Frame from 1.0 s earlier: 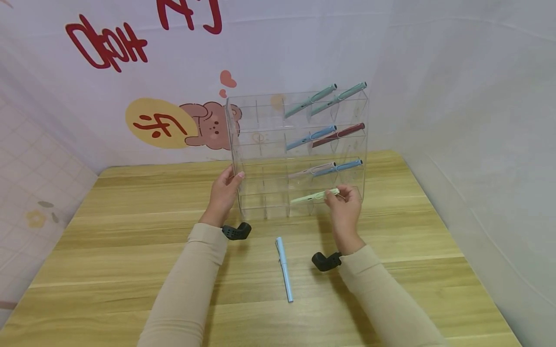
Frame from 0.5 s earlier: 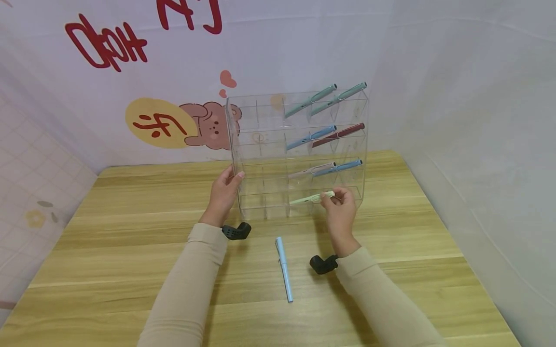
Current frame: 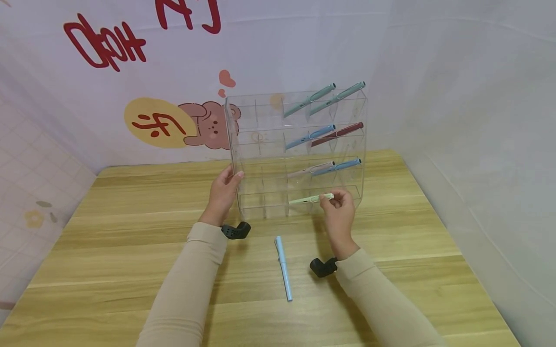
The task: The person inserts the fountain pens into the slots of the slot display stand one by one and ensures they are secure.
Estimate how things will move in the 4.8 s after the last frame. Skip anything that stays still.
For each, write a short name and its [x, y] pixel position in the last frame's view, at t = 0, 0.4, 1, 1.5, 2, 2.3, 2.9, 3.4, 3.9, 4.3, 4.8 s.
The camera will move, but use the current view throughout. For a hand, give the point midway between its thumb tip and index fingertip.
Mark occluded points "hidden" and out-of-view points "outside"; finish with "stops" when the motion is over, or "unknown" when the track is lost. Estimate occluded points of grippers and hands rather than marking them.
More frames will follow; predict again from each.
light blue fountain pen: [284, 268] [284, 268] [284, 268] [284, 268] [284, 268] [284, 268] [285, 268] [284, 268] [286, 267] [287, 264] [299, 249]
right hand: [327, 195] [327, 197] [328, 208] [306, 224] [288, 234] [281, 239] [274, 245] [274, 247] [276, 246] [278, 239] [293, 221]

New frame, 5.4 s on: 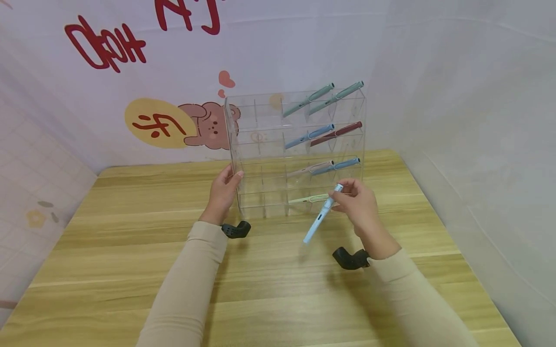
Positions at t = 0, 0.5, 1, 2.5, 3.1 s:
light blue fountain pen: [323, 214] [345, 192] [355, 181] [337, 195] [337, 197]
right hand: [334, 189] [366, 173] [380, 170] [353, 190] [352, 193]

